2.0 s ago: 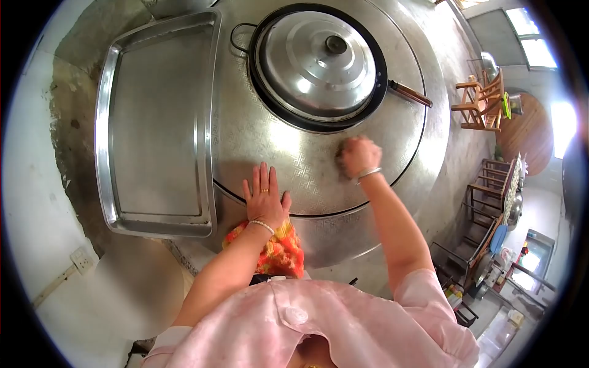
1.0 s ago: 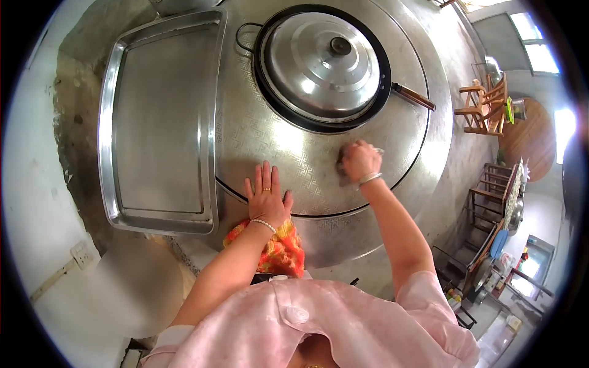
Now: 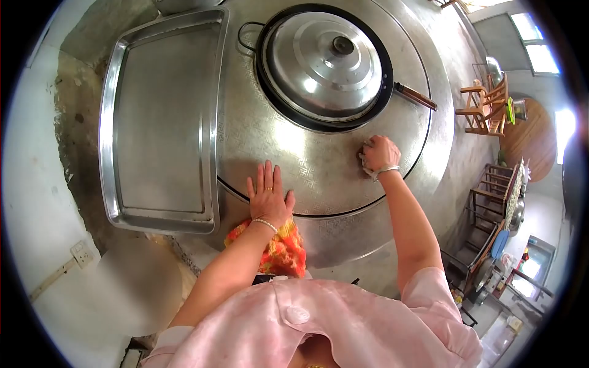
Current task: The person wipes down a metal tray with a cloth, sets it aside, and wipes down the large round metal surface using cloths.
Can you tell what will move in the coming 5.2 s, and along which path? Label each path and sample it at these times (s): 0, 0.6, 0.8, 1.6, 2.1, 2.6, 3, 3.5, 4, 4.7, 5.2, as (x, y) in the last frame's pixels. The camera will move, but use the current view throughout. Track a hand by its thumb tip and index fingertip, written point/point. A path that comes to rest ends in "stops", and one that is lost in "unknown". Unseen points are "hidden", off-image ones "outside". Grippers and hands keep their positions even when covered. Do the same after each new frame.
grey-beige wiping cloth: (366, 160) (394, 169) (401, 167) (371, 168) (392, 155) (387, 163) (386, 159) (381, 158) (375, 158) stops
right hand: (368, 146)/(369, 143) (405, 149)/(404, 154) (422, 158)/(418, 157) (371, 195)/(372, 188) (361, 159)/(371, 141) (365, 177)/(362, 162) (366, 151)/(369, 148) (362, 149)/(363, 145) (370, 147)/(371, 145) (374, 148)/(375, 144) (365, 137)/(368, 135)

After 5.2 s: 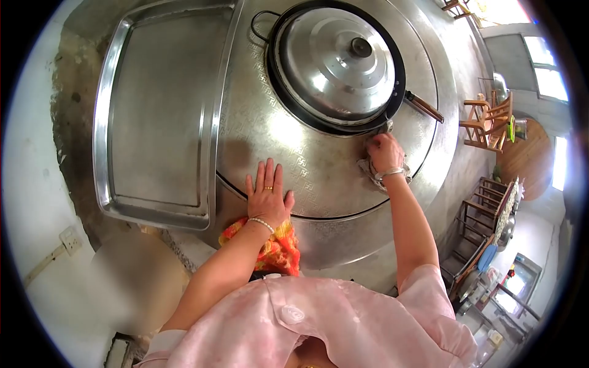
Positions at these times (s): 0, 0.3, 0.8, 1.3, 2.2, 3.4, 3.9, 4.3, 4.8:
grey-beige wiping cloth: (377, 164) (376, 163) (380, 163) (380, 162) (392, 188) (395, 191) (403, 236) (380, 182) (381, 183)
crumpled beige rag: hidden hidden hidden hidden hidden (379, 213) (370, 223) stops
right hand: (371, 143)/(374, 142) (368, 143)/(369, 140) (381, 138)/(384, 135) (382, 142)/(385, 141) (374, 190)/(376, 182) (409, 182)/(409, 181) (423, 217)/(418, 217) (366, 171)/(369, 164) (363, 170)/(363, 167)

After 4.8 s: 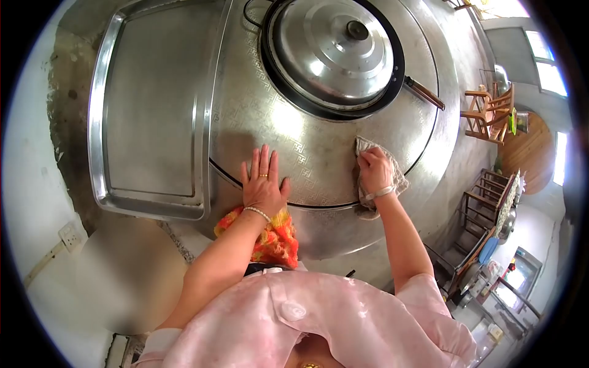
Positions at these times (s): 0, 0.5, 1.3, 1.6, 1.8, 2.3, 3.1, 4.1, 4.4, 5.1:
grey-beige wiping cloth: (380, 170) (376, 175) (373, 173) (378, 177) (371, 180) (371, 174) (367, 173) (372, 169) (357, 168) (355, 169)
right hand: (361, 157)/(362, 154) (381, 140)/(380, 139) (376, 141)/(376, 139) (353, 153)/(353, 152) (360, 140)/(361, 138) (374, 131)/(372, 128) (355, 137)/(354, 133) (339, 143)/(339, 142) (318, 154)/(317, 152) (354, 148)/(354, 148)

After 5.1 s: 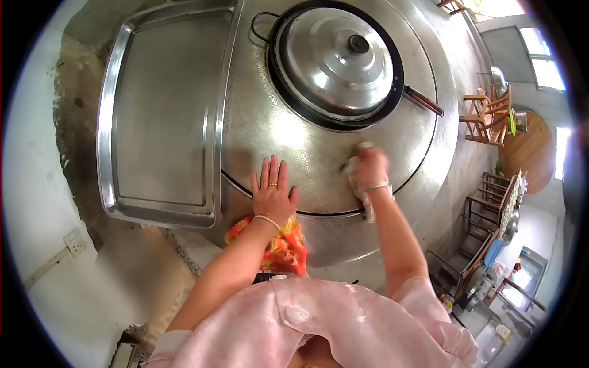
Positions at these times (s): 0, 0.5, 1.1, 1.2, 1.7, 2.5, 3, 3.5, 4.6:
grey-beige wiping cloth: (360, 177) (342, 179) (345, 195) (337, 190) (341, 184) (330, 188) (327, 184) (329, 187) (326, 170)
right hand: (358, 157)/(358, 157) (342, 173)/(339, 168) (354, 172)/(352, 169) (330, 187)/(327, 185) (294, 161)/(293, 158) (311, 171)/(310, 168) (298, 159)/(299, 156) (333, 166)/(329, 166) (341, 173)/(350, 157)

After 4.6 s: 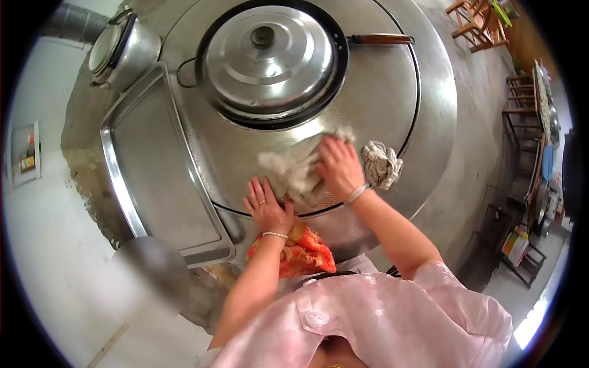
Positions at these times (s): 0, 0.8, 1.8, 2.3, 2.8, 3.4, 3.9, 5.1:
grey-beige wiping cloth: (303, 168) (323, 158) (338, 144) (330, 161) (316, 154) (306, 166) (263, 157) (326, 171)
right hand: (320, 164)/(321, 144) (333, 179)/(345, 154) (345, 133)/(362, 113) (343, 157)/(341, 133) (316, 171)/(305, 150) (299, 185)/(282, 169) (263, 163)/(244, 148) (325, 183)/(316, 165)

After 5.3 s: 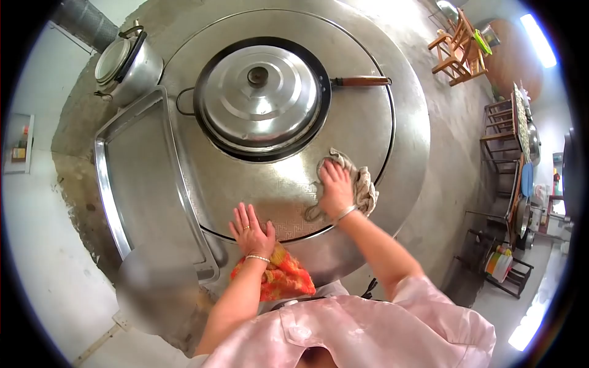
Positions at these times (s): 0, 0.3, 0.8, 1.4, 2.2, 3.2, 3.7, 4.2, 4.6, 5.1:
grey-beige wiping cloth: (335, 184) (303, 210) (287, 214) (326, 176) (329, 234) (335, 237) (341, 235) (355, 235) (376, 212) (401, 159)
crumpled beige rag: (365, 192) (365, 192) (365, 192) (365, 192) (365, 192) (365, 192) (365, 192) (365, 192) (367, 175) (388, 146)
right hand: (322, 187)/(322, 167) (301, 217)/(293, 203) (286, 233)/(275, 223) (327, 187)/(317, 174) (329, 255)/(321, 244) (329, 249)/(323, 241) (339, 245)/(332, 239) (355, 237)/(347, 231) (375, 215)/(370, 202) (402, 174)/(399, 165)

